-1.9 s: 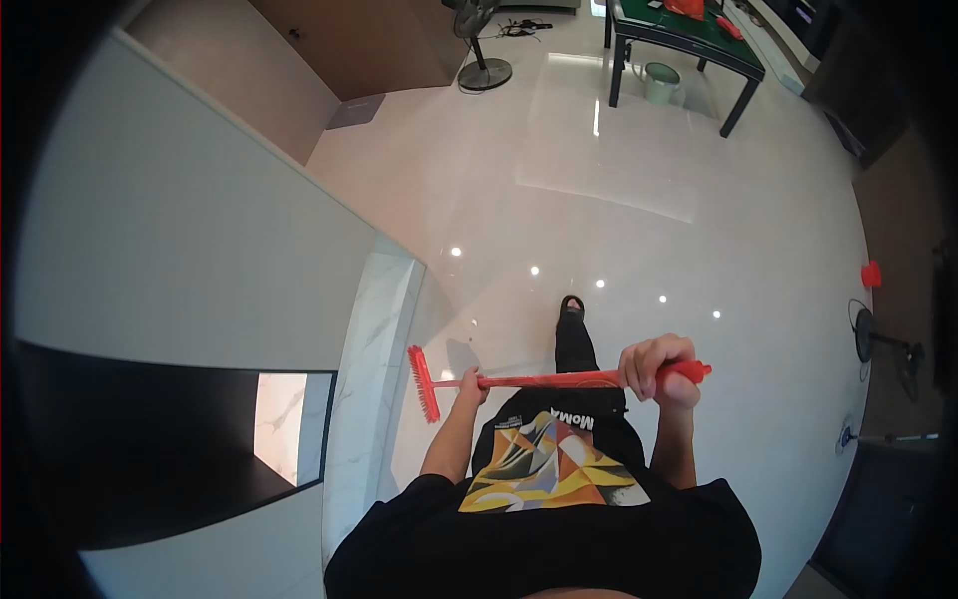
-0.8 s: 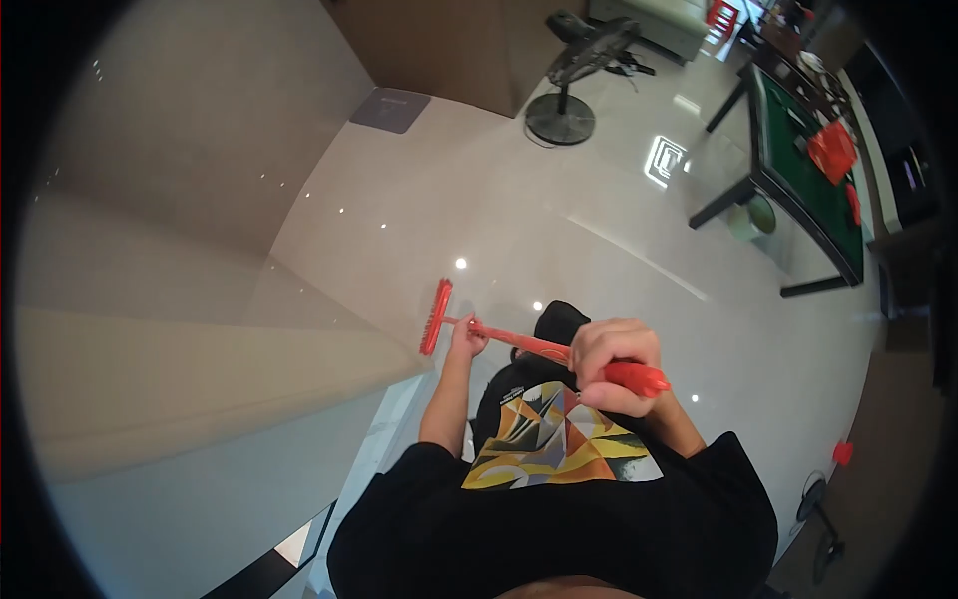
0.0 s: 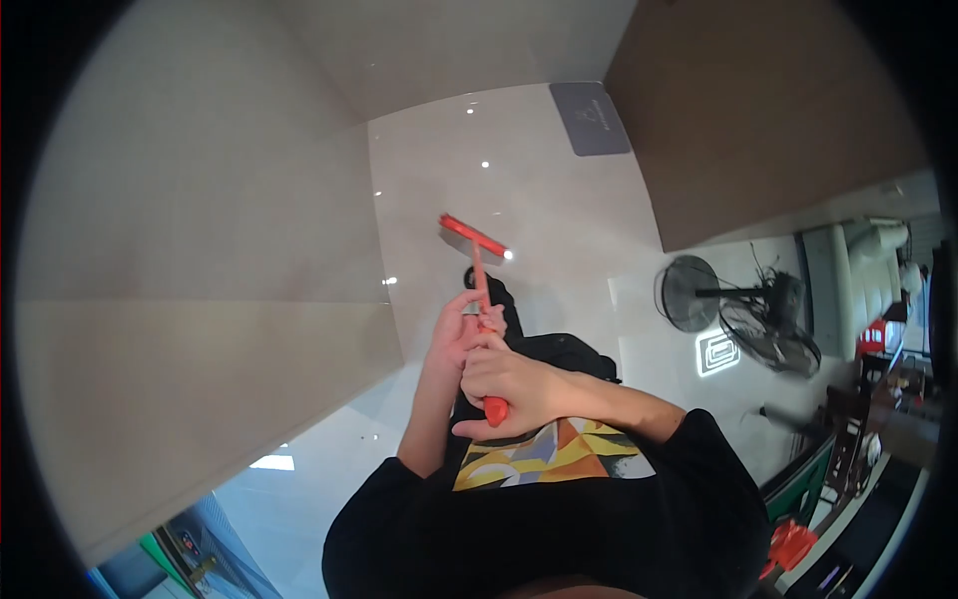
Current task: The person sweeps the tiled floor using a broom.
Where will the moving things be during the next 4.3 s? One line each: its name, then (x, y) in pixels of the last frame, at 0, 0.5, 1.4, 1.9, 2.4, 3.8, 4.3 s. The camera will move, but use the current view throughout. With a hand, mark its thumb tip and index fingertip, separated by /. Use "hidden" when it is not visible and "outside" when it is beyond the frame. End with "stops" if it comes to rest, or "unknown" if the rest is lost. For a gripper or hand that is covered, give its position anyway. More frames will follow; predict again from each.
red broom: (484, 292) (397, 129) (330, 187) (328, 205) (340, 211) (365, 274) (358, 173)
left hand: (488, 287)/(496, 301) (408, 152)/(420, 156) (323, 232)/(333, 233) (312, 245)/(327, 252) (321, 286)/(322, 293) (365, 357)/(374, 363) (357, 228)/(357, 239)
right hand: (466, 431)/(497, 403) (340, 202)/(359, 177) (342, 191)/(358, 202) (328, 227)/(346, 223) (340, 261)/(349, 265) (368, 336)/(384, 335) (357, 224)/(368, 225)

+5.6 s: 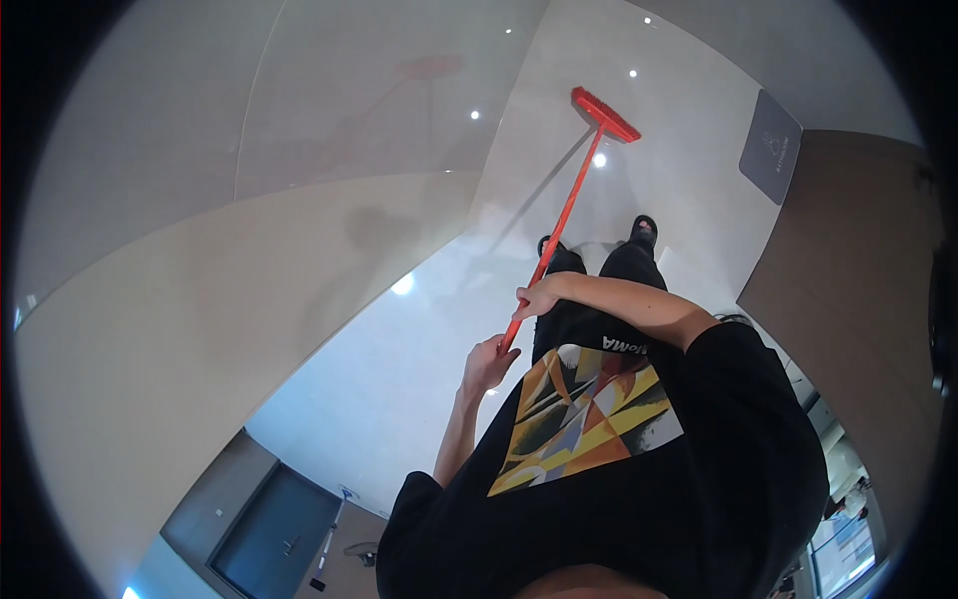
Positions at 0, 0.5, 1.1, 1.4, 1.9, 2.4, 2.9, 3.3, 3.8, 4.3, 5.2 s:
red broom: (560, 228) (618, 125) (743, 98) (711, 145) (563, 253) (394, 180) outside (500, 112) (446, 151) (462, 252) (833, 247)
left hand: (519, 351)/(506, 352) (559, 221)/(552, 230) (729, 164)/(724, 176) (693, 225)/(686, 236) (519, 332)/(533, 335) (355, 312)/(370, 287) (445, 36)/(461, 42) (446, 181)/(469, 179) (402, 209)/(419, 207) (430, 309)/(437, 310) (818, 278)/(820, 282)
right hand: (513, 321)/(524, 301) (551, 190)/(567, 189) (709, 144)/(716, 124) (678, 184)/(685, 169) (548, 238)/(554, 245) (418, 192)/(426, 186) (475, 23)/(489, 24) (486, 139)/(501, 143) (445, 165)/(467, 166) (486, 248)/(493, 253) (805, 233)/(799, 234)

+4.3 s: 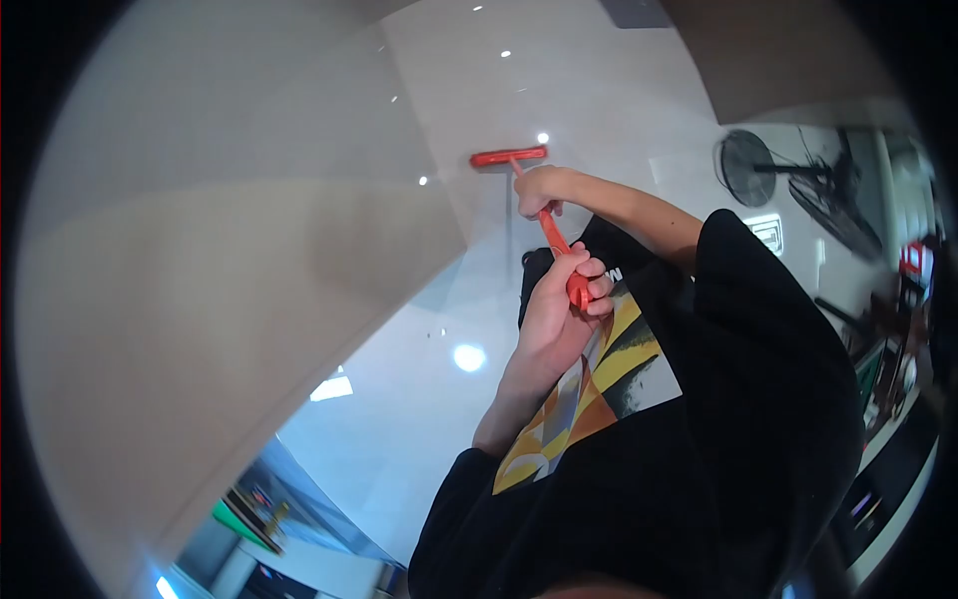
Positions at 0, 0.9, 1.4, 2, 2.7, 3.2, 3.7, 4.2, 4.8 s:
red broom: (542, 213) (747, 27) (662, 98) (510, 265) (510, 113) (499, 157) (519, 301) (552, 214) (524, 222)
left hand: (584, 248)/(586, 249) (761, 53)/(764, 55) (637, 153)/(655, 150) (511, 322)/(524, 307) (530, 177)/(534, 160) (505, 192)/(508, 181) (529, 336)/(529, 346) (576, 267)/(578, 269) (554, 284)/(557, 282)
right hand: (543, 210)/(549, 212) (722, 34)/(718, 39) (633, 119)/(634, 121) (509, 277)/(517, 274) (504, 140)/(508, 127) (498, 171)/(504, 168) (527, 289)/(534, 283) (550, 213)/(558, 205) (527, 234)/(535, 227)

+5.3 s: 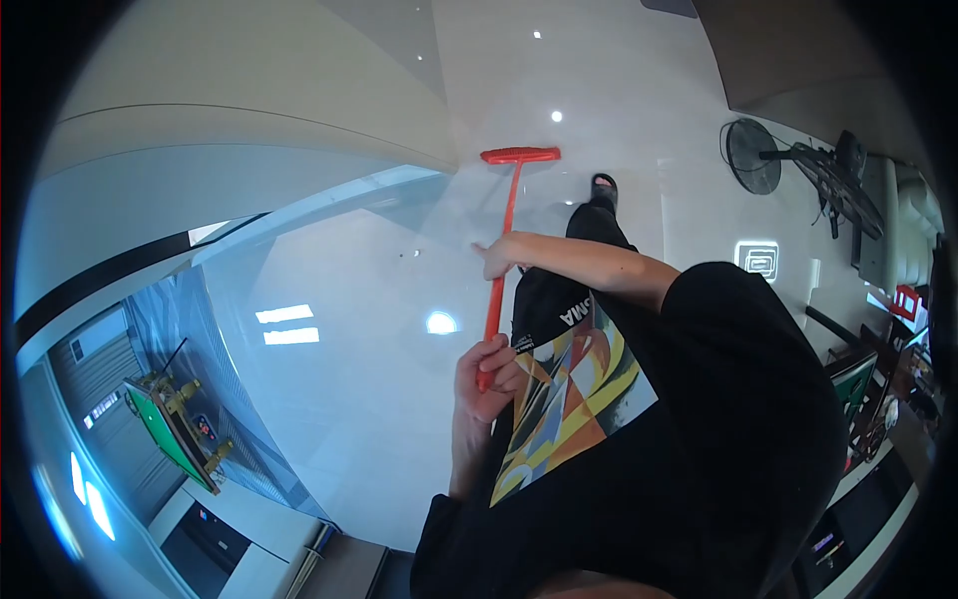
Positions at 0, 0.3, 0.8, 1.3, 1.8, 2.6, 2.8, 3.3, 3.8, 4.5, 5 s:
red broom: (504, 240) (552, 208) (768, 152) (768, 153) (700, 237) (620, 201) (590, 150) (573, 202) (610, 395) (729, 247) (712, 336)
left hand: (494, 343)/(494, 341) (546, 311)/(554, 303) (767, 206)/(771, 205) (778, 194)/(779, 191) (693, 322)/(699, 318) (651, 298)/(655, 292) (623, 219)/(626, 218) (594, 280)/(597, 278) (627, 465)/(633, 464) (722, 306)/(725, 309) (706, 421)/(706, 428)
right hand: (498, 279)/(509, 270) (529, 230)/(532, 235) (727, 159)/(726, 165) (738, 152)/(741, 149) (669, 253)/(672, 253) (598, 213)/(596, 202) (576, 182)/(575, 162) (563, 240)/(565, 223) (593, 403)/(603, 396) (694, 249)/(692, 242) (683, 342)/(679, 332)

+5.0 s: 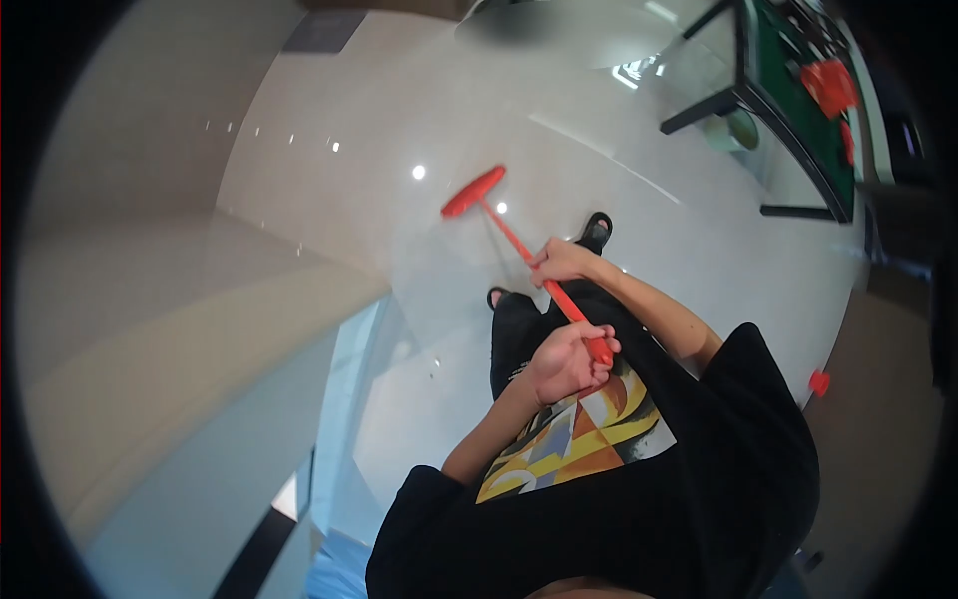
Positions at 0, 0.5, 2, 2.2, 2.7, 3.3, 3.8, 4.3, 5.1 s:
red broom: (528, 256) (641, 205) outside hidden outside outside outside outside outside
left hand: (599, 329)/(610, 333) (606, 200)/(608, 245) outside outside outside outside outside outside outside
right hand: (537, 281)/(534, 274) (669, 212)/(644, 206) unknown

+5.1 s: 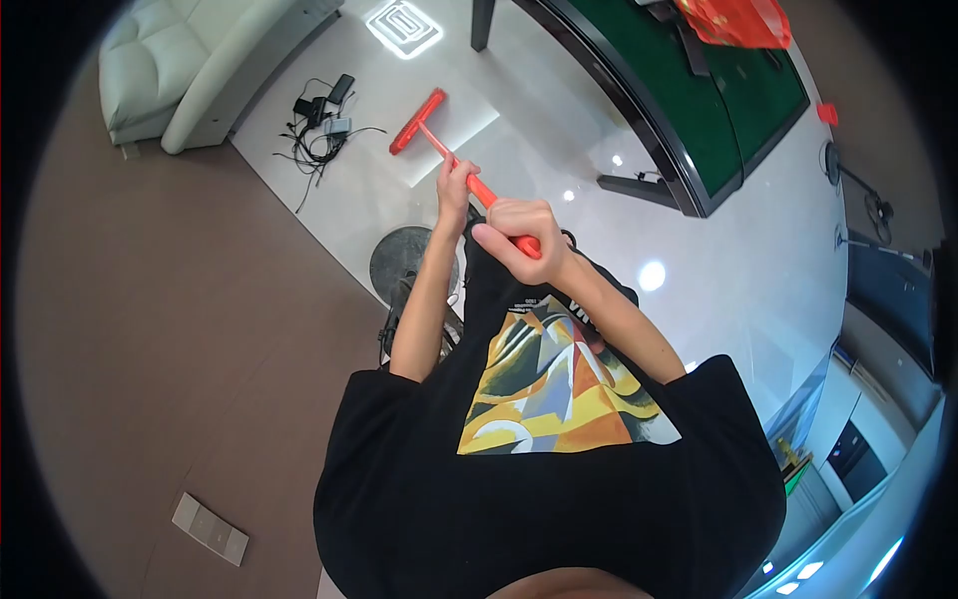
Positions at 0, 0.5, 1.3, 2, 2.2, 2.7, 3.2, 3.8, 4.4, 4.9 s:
red broom: (461, 171) (600, 226) (691, 280) (684, 352) (683, 392) (678, 392) (717, 379) (785, 358) (839, 271) (854, 214)
left hand: (469, 165)/(467, 158) (599, 220)/(580, 198) (672, 262)/(658, 242) (678, 337)/(665, 316) (675, 370)/(665, 353) (649, 345)/(646, 343) (680, 346)/(678, 344) (743, 322)/(741, 320) (788, 233)/(786, 233) (797, 195)/(795, 196)
right hand: (482, 232)/(506, 247) (656, 299)/(658, 317) (720, 368)/(722, 381) (705, 406)/(694, 415) (703, 444)/(693, 450) (706, 466)/(707, 469) (757, 440)/(748, 445) (823, 415)/(819, 417) (889, 326)/(885, 327) (907, 240)/(905, 243)

